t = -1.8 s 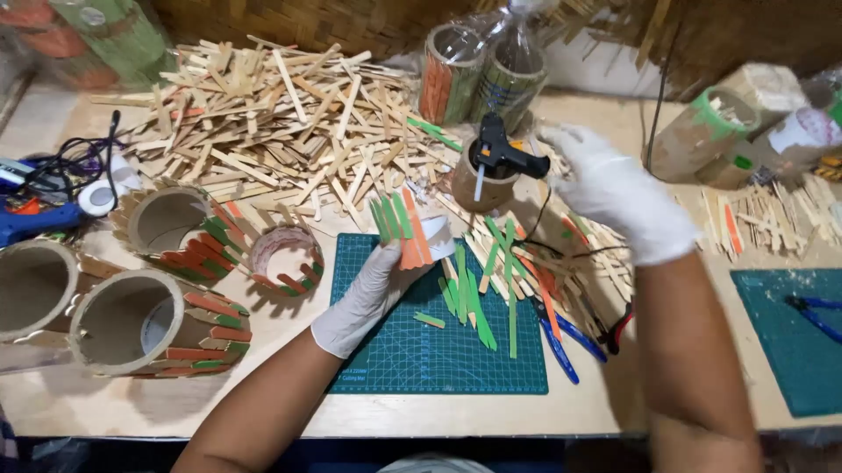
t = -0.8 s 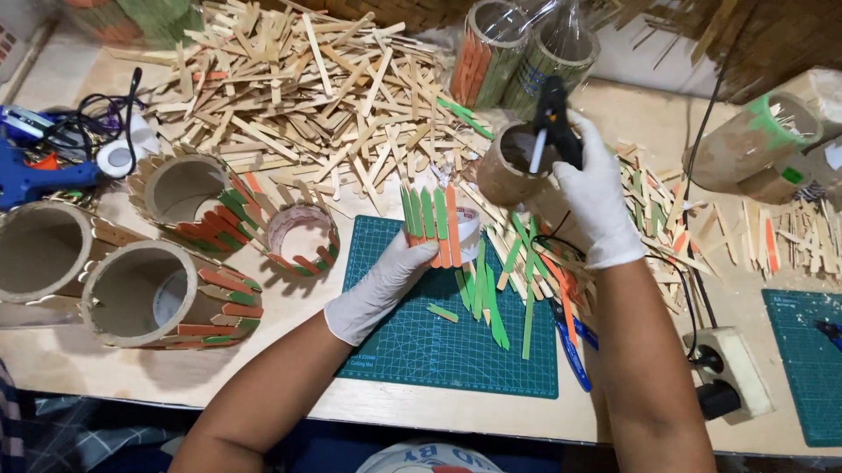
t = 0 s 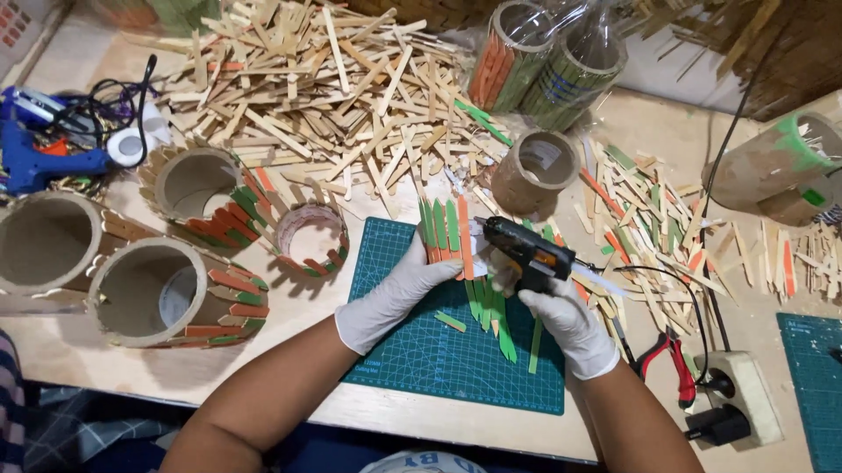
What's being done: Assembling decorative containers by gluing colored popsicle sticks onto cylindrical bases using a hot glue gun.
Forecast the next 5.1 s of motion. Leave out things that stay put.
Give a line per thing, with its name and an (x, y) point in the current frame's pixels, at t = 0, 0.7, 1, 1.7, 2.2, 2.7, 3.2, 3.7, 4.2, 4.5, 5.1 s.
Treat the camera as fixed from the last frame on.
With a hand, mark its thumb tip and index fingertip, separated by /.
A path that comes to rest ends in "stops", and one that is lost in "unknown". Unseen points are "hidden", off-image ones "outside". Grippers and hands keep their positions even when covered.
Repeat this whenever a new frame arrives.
black hot glue gun: (529, 252) (536, 262) (541, 235) (539, 266) (525, 274) (532, 273) (531, 277) (530, 281) (523, 279) (526, 278) (538, 279)
left hand: (465, 265)/(444, 211) (463, 259)/(457, 221) (471, 263)/(460, 217) (462, 265)/(454, 223) (466, 267)/(460, 223) (465, 268)/(460, 226) (464, 269)/(460, 224) (465, 278)/(459, 229) (458, 273)/(451, 230) (459, 268)/(463, 227) (463, 263)/(464, 218)
right hand: (504, 282)/(494, 265) (518, 291)/(515, 299) (514, 281)/(504, 263) (501, 282)/(505, 264) (486, 293)/(490, 277) (501, 294)/(499, 285) (504, 294)/(501, 282) (499, 293)/(498, 281) (495, 296)/(491, 287) (504, 298)/(498, 279) (515, 297)/(509, 281)

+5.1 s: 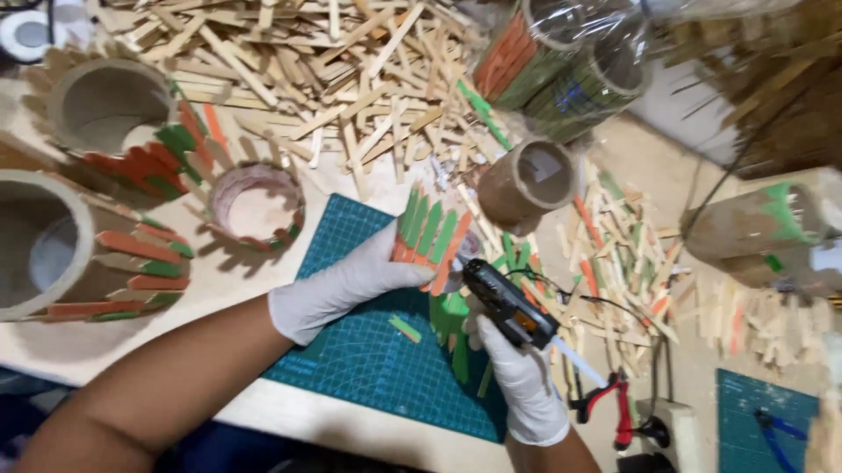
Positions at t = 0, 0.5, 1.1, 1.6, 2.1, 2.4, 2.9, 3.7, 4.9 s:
tape-roll ring covered with green and orange sticks: (435, 238) (428, 248) (432, 245) (433, 240) (434, 239) (425, 238) (431, 238) (421, 228) (420, 231)
black hot glue gun: (510, 305) (503, 304) (505, 301) (507, 299) (509, 299) (497, 295) (503, 296) (546, 244) (555, 154)
left hand: (435, 274)/(444, 219) (429, 288)/(433, 226) (432, 283)/(438, 224) (433, 282)/(439, 220) (441, 271)/(444, 223) (435, 271)/(439, 221) (433, 277)/(437, 220) (437, 268)/(426, 204) (466, 272)/(459, 216)
right hand: (481, 317)/(477, 297) (463, 307)/(463, 307) (470, 308)/(465, 299) (468, 305)/(462, 309) (468, 304)/(466, 314) (471, 307)/(474, 317) (466, 301)/(459, 310) (525, 282)/(549, 247) (402, 328)/(393, 311)

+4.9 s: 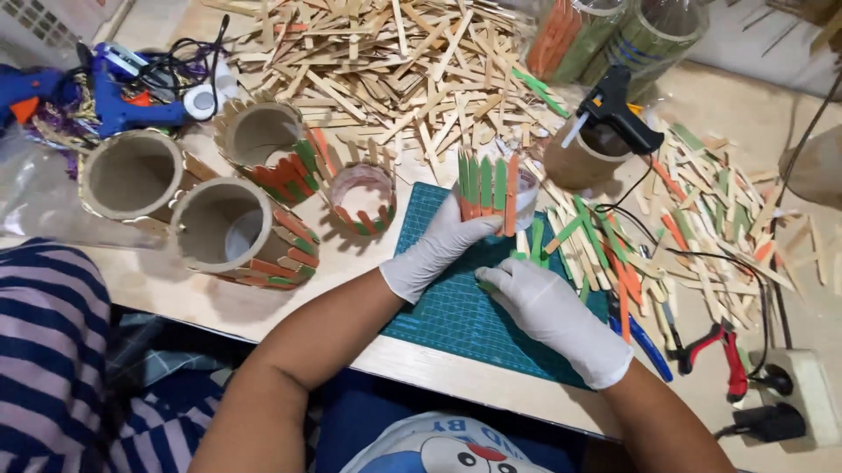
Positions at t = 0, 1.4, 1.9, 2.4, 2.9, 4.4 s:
tape-roll ring covered with green and orange sticks: (496, 196) (498, 205) (507, 214) (514, 217) (518, 230) (525, 237)
left hand: (542, 224)/(529, 178) (518, 234)/(507, 188) (518, 245)/(510, 192) (526, 244)/(519, 202) (530, 254)/(527, 212) (530, 270)/(532, 220)
right hand: (490, 292)/(480, 278) (630, 274)/(586, 266) (593, 225)/(553, 224) (558, 236)/(564, 224) (538, 260)/(570, 216) (539, 259)/(573, 212)

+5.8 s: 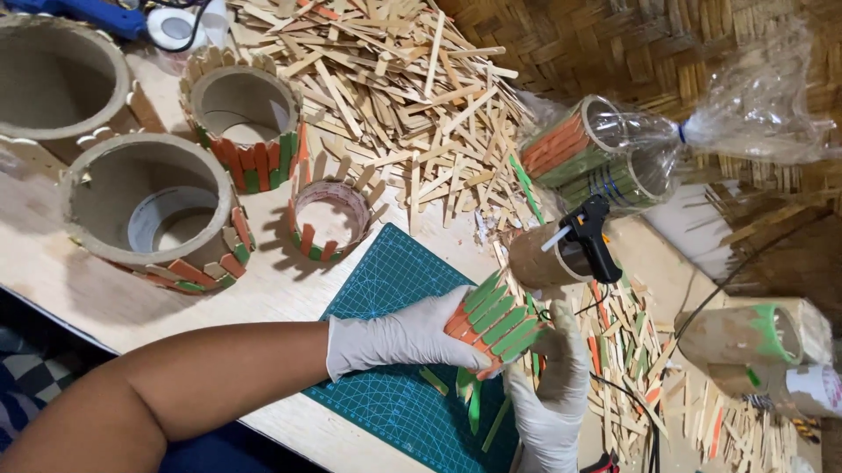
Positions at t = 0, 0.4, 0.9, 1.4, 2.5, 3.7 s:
tape-roll ring covered with green and orange sticks: (497, 323) (497, 332) (485, 334) (476, 332) (475, 328) (484, 330)
pointed green popsicle stick: (518, 342) (519, 347) (507, 353) (519, 350) (506, 339) (499, 339)
right hand: (508, 360)/(561, 310) (531, 354)/(550, 317) (507, 352)/(526, 322) (516, 349)/(545, 322) (516, 342)/(537, 314) (509, 340)/(518, 317)

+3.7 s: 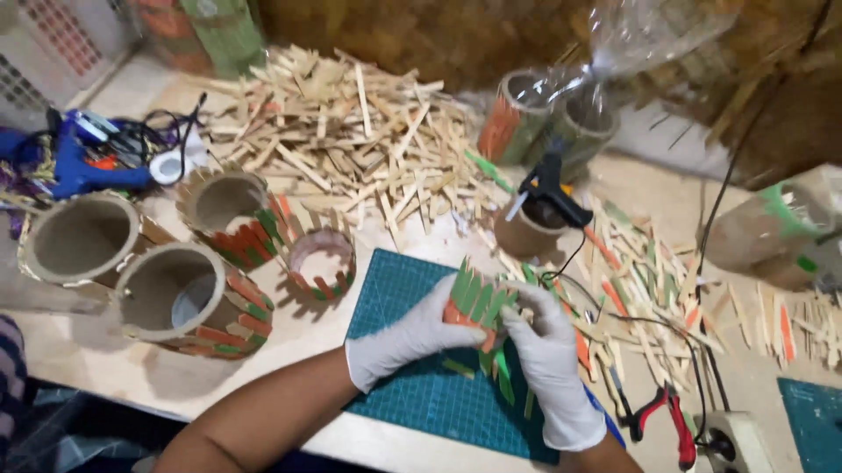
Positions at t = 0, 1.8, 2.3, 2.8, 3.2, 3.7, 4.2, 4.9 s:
tape-roll ring covered with green and orange sticks: (480, 306) (467, 291) (473, 288) (475, 287) (472, 293) (476, 280) stops
black hot glue gun: (551, 191) (551, 191) (551, 191) (551, 191) (551, 191) (553, 181) (551, 179) (558, 333)
pointed green popsicle stick: (497, 310) (481, 290) (492, 287) (495, 287) (491, 291) (484, 274) (468, 254) (481, 266)
left hand: (485, 336)/(488, 289) (471, 319)/(468, 270) (483, 318)/(477, 265) (484, 319)/(479, 267) (473, 318)/(477, 272) (468, 304)/(469, 259) (456, 285)/(480, 251) (480, 302)/(476, 257)

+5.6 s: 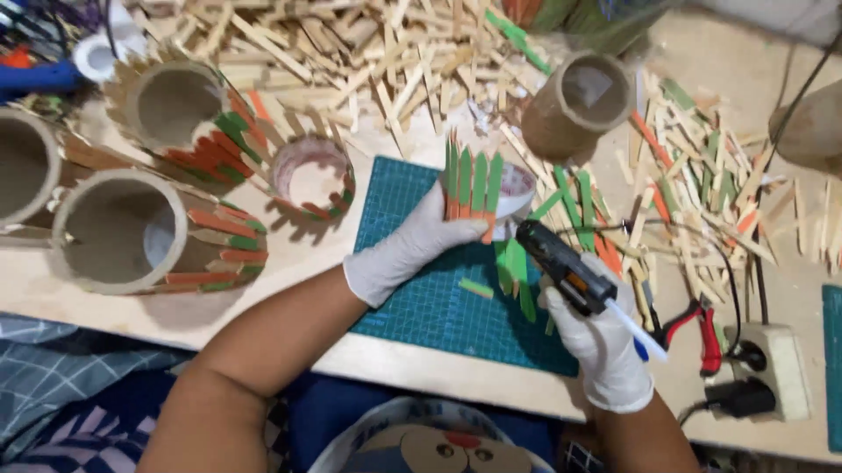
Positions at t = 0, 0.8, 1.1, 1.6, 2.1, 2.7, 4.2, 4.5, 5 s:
tape-roll ring covered with green and orange sticks: (485, 191) (483, 192) (486, 195) (479, 192) (482, 190) (483, 191) (474, 177) (476, 181) (478, 184)
black hot glue gun: (566, 267) (548, 270) (553, 271) (549, 271) (551, 269) (552, 269) (596, 76) stops
pointed green popsicle stick: (495, 184) (491, 188) (497, 191) (488, 187) (491, 188) (492, 188) (484, 167) (486, 169) (489, 172)
left hand: (490, 226)/(482, 168) (491, 230)/(481, 168) (488, 231)/(480, 168) (490, 231)/(478, 161) (487, 230)/(476, 161) (484, 226)/(481, 165) (481, 214)/(468, 155) stops
right hand: (544, 286)/(553, 277) (534, 288)/(550, 281) (532, 287)/(551, 279) (539, 277)/(554, 280) (537, 278)/(550, 281) (536, 283)/(538, 273) (618, 103)/(635, 29) (655, 200)/(642, 193) (595, 253)/(604, 244)

